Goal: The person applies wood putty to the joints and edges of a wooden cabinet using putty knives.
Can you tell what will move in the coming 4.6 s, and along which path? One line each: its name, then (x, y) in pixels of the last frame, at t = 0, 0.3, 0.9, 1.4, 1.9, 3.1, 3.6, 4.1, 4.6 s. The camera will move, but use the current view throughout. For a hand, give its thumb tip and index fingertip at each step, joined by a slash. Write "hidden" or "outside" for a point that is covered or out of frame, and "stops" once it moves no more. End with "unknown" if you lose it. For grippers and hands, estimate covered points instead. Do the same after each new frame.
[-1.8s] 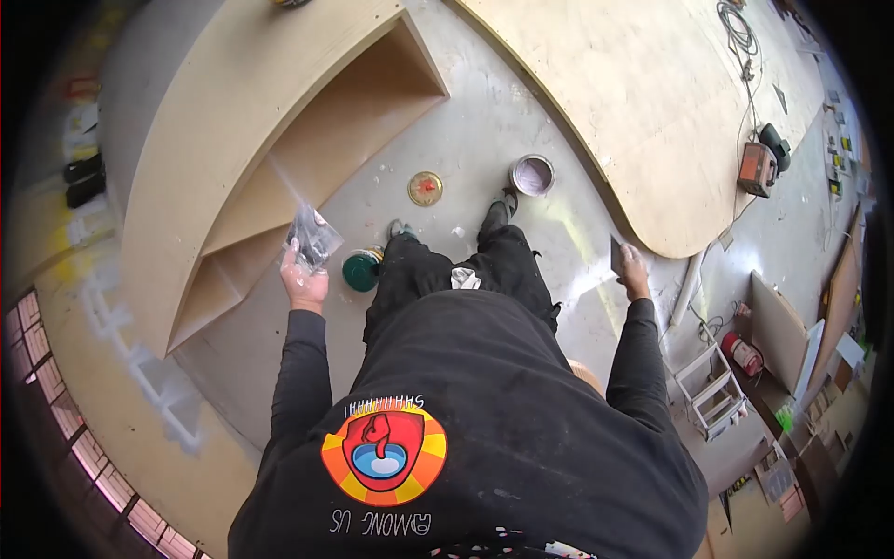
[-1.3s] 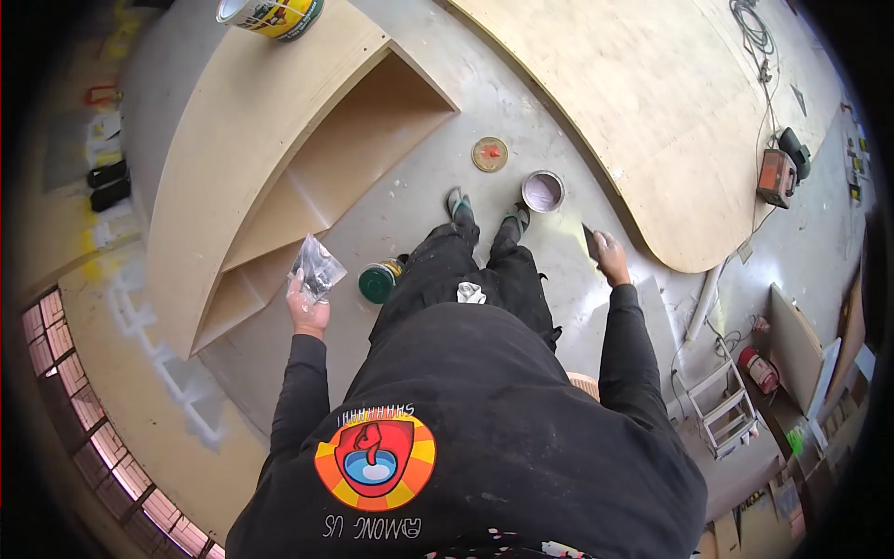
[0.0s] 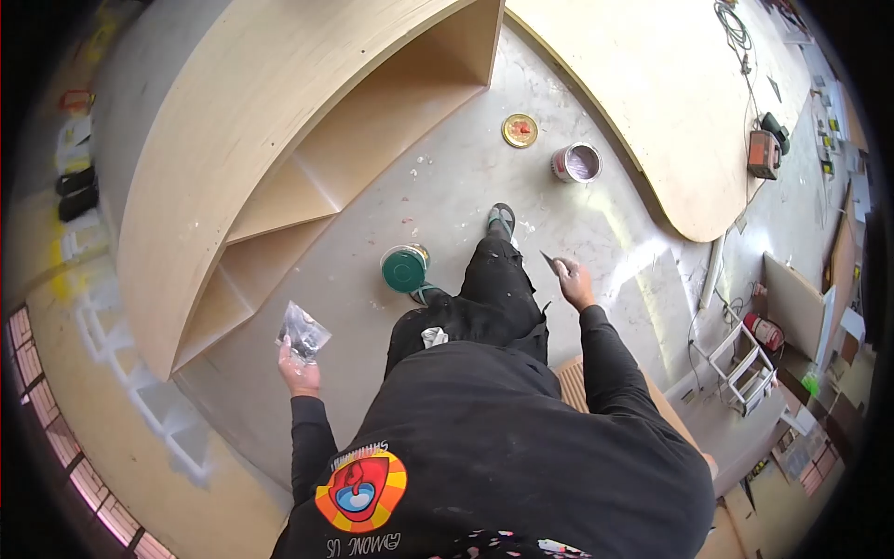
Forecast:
wide metal putty scraper: (303, 333) (312, 320) (335, 288) (347, 245) (388, 231) (453, 223) (440, 206) (460, 148) (472, 119)
smaller metal putty scraper: (550, 263) (589, 235) (607, 276) (626, 223) (653, 239) (697, 228) (695, 209) (668, 116) (510, 76)
left hand: (285, 337)/(291, 325) (292, 325)/(297, 311) (314, 294)/(315, 281) (325, 249)/(331, 239) (366, 236)/(370, 224) (430, 229)/(435, 216) (418, 208)/(422, 196) (454, 153)/(448, 144) (456, 112)/(458, 112)
right hand: (557, 262)/(556, 261) (596, 226)/(592, 230) (610, 264)/(608, 266) (633, 217)/(631, 219) (660, 233)/(657, 231) (701, 217)/(695, 219) (699, 199)/(693, 202) (674, 109)/(667, 112) (511, 74)/(508, 76)

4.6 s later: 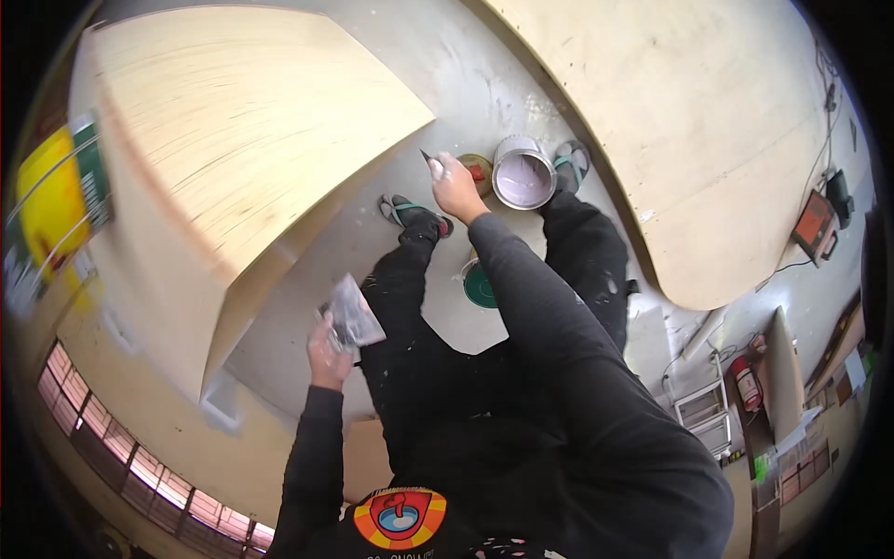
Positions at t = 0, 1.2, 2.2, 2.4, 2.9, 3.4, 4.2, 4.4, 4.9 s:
wide metal putty scraper: (352, 313) (320, 230) (329, 284) (299, 306) (302, 263) (336, 245) (344, 238) (349, 240) (373, 235)
smaller metal putty scraper: (430, 162) (446, 129) (359, 269) (368, 264) (334, 314) (361, 251) (404, 235) (404, 232) (409, 218)
left hand: (327, 319)/(335, 302) (304, 242)/(297, 229) (322, 293)/(317, 279) (291, 321)/(284, 310) (290, 276)/(281, 264) (323, 252)/(315, 243) (338, 253)/(333, 241) (340, 254)/(333, 243) (366, 241)/(360, 233)
right hand: (431, 162)/(431, 158) (450, 130)/(450, 123) (387, 281)/(359, 280) (395, 275)/(370, 273) (362, 332)/(331, 300) (385, 257)/(365, 254) (415, 251)/(395, 251) (419, 247)/(394, 247) (418, 236)/(399, 233)

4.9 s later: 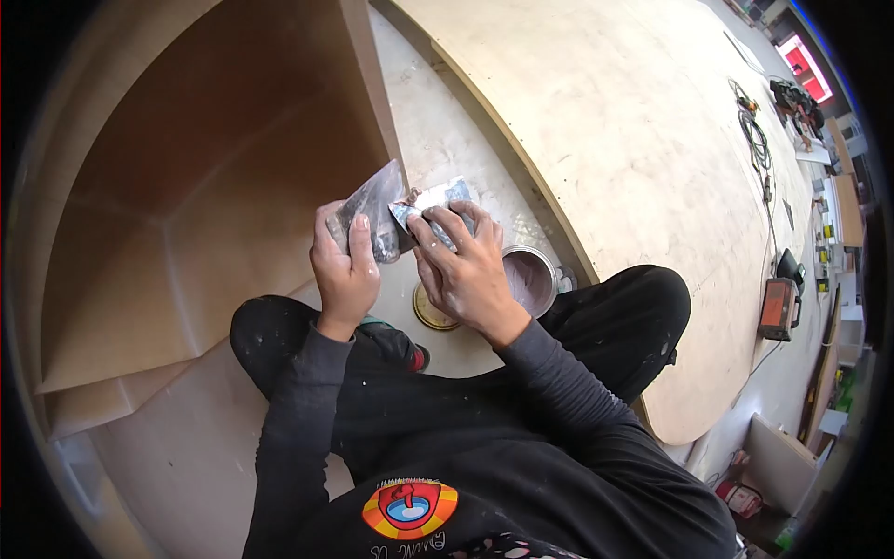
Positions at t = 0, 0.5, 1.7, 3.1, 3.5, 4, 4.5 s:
wide metal putty scraper: (373, 214) (359, 204) (378, 202) (393, 200) (440, 195) stops
smaller metal putty scraper: (433, 207) (494, 170) (461, 148) (457, 197) (522, 168) (487, 176) (483, 185)
left hand: (362, 215)/(354, 207) (337, 209)/(332, 195) (359, 207)/(356, 195) (394, 205)/(380, 187) (437, 197)/(426, 181) stops
right hand: (427, 255)/(413, 219) (498, 183)/(496, 176) (465, 186)/(463, 156) (480, 178)/(475, 186) (541, 171)/(538, 166) (488, 186)/(482, 175) (483, 199)/(475, 199)

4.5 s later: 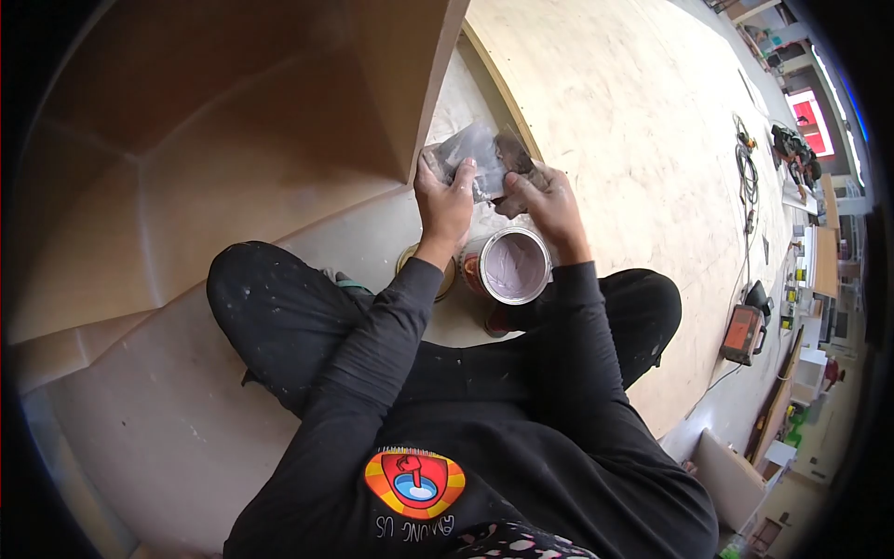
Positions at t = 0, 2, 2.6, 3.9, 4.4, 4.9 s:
wide metal putty scraper: (467, 161) (442, 154) (484, 157) (463, 184) (435, 177) (441, 181)
smaller metal putty scraper: (514, 162) (440, 239) (565, 173) (525, 178) (520, 192) (533, 205)
left hand: (469, 160)/(452, 145) (452, 173)/(464, 181) (482, 151)/(482, 143) (458, 175)/(455, 163) (434, 169)/(427, 156) (436, 168)/(434, 148)
right hand: (512, 175)/(502, 174) (469, 228)/(450, 209) (579, 176)/(572, 168) (540, 176)/(534, 175) (525, 205)/(524, 204) (534, 200)/(536, 205)

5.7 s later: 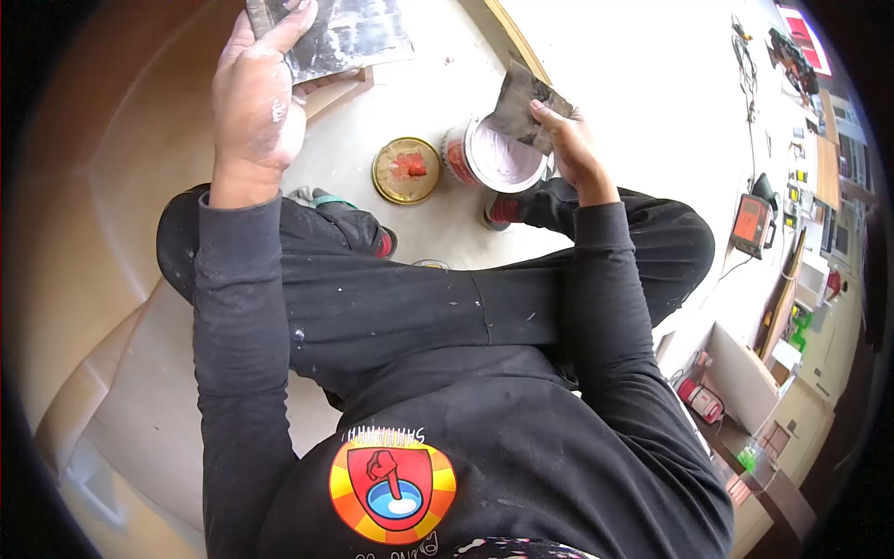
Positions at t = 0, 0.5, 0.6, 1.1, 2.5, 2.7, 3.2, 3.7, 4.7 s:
wide metal putty scraper: (339, 31) (373, 35) (373, 36) (400, 44) (418, 61) (437, 74) (512, 79) (513, 46) (443, 31)
smaller metal putty scraper: (529, 109) (495, 130) (489, 126) (509, 149) (521, 138) (547, 125) (557, 104) (561, 108) (495, 138)
left hand: (293, 11)/outside (351, 14)/outside (361, 20)/(366, 2) (393, 22)/(406, 6) (419, 42)/(432, 26) (443, 57)/(457, 43) (499, 66)/(512, 46) (478, 24)/outside (419, 5)/outside
right hand: (527, 108)/(527, 93) (504, 141)/(505, 139) (499, 139)/(500, 140) (532, 146)/(514, 137) (544, 149)/(522, 141) (572, 148)/(558, 128) (567, 147)/(550, 108) (567, 139)/(560, 98) (509, 143)/(502, 143)

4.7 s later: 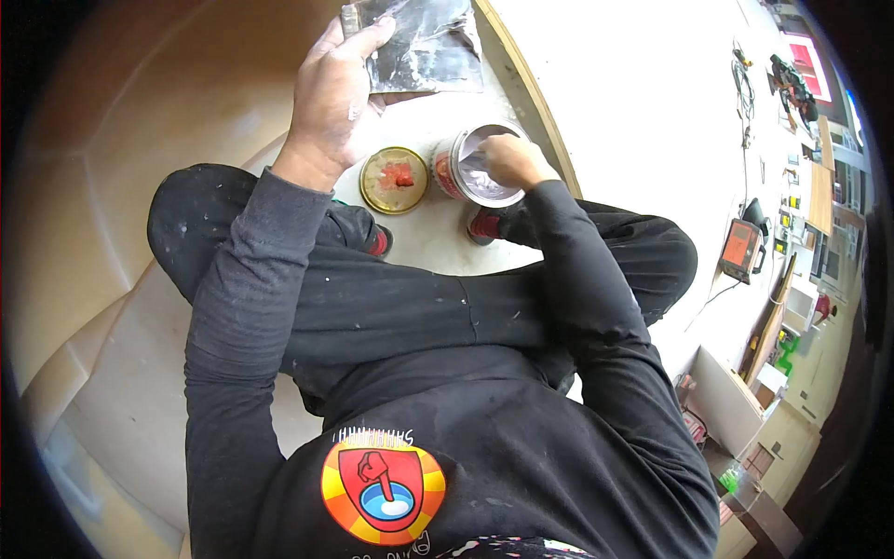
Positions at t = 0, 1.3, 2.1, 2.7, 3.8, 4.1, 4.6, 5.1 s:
wide metal putty scraper: (419, 43) (481, 50) (435, 27) (397, 8) (393, 81) (387, 85) (385, 91) (314, 36)
smaller metal putty scraper: (479, 154) (541, 113) (497, 131) (511, 114) (406, 191) (409, 191) (406, 195) (422, 147)
left hand: (396, 17)/outside (435, 26)/(469, 8) (393, 17)/(399, 6) (358, 2)/outside (346, 19)/outside (341, 30)/(364, 2) (344, 37)/(368, 13) (270, 32)/(308, 2)
right hand: (493, 159)/(486, 158) (559, 150)/(545, 98) (512, 153)/(494, 115) (531, 142)/(505, 116) (404, 214)/(409, 192) (407, 213)/(417, 192) (399, 212)/(410, 193) (436, 157)/(423, 141)

